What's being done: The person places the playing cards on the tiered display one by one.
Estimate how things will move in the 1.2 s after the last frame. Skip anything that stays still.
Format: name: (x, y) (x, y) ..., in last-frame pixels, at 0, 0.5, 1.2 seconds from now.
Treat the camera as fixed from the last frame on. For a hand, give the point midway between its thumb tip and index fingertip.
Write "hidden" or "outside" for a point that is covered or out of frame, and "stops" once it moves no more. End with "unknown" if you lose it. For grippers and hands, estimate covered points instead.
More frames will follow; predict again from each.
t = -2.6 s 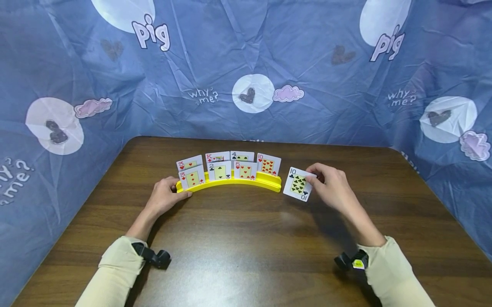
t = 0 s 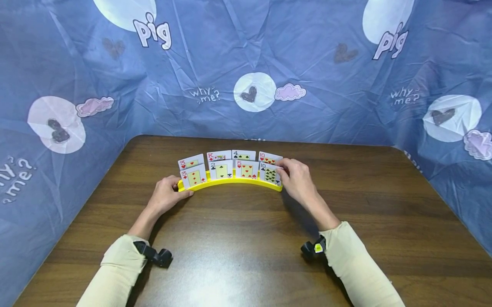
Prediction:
right hand: (273, 167) (274, 167) (287, 170)

